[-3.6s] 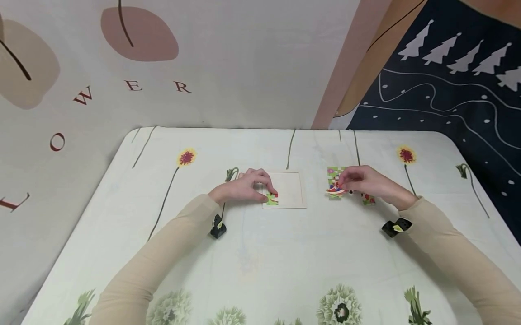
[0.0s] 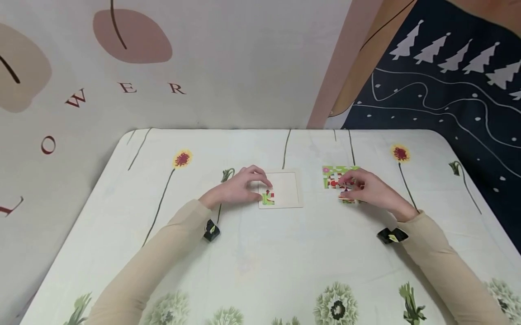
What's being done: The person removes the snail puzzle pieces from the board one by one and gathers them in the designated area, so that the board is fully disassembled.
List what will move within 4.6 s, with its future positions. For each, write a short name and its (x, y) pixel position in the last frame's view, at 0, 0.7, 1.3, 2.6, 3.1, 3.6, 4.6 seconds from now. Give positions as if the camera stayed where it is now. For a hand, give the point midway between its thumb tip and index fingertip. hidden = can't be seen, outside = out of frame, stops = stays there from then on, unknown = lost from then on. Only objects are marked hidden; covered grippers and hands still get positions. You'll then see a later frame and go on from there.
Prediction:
green corner puzzle piece: (268, 199) (268, 199) (268, 199) (267, 198) (271, 198) (281, 192) (313, 184)
left hand: (258, 194) (257, 184) stops
right hand: (333, 190) (299, 188) (275, 193) (262, 192) (266, 190) (277, 184) (310, 178)

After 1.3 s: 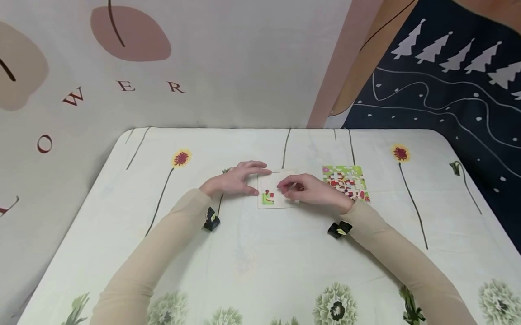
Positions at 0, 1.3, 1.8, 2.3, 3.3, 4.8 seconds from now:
green corner puzzle piece: (267, 199) (267, 198) (271, 198) (281, 192) (313, 184) (332, 196)
right hand: (275, 193) (262, 192) (266, 190) (277, 184) (310, 178) (326, 189)

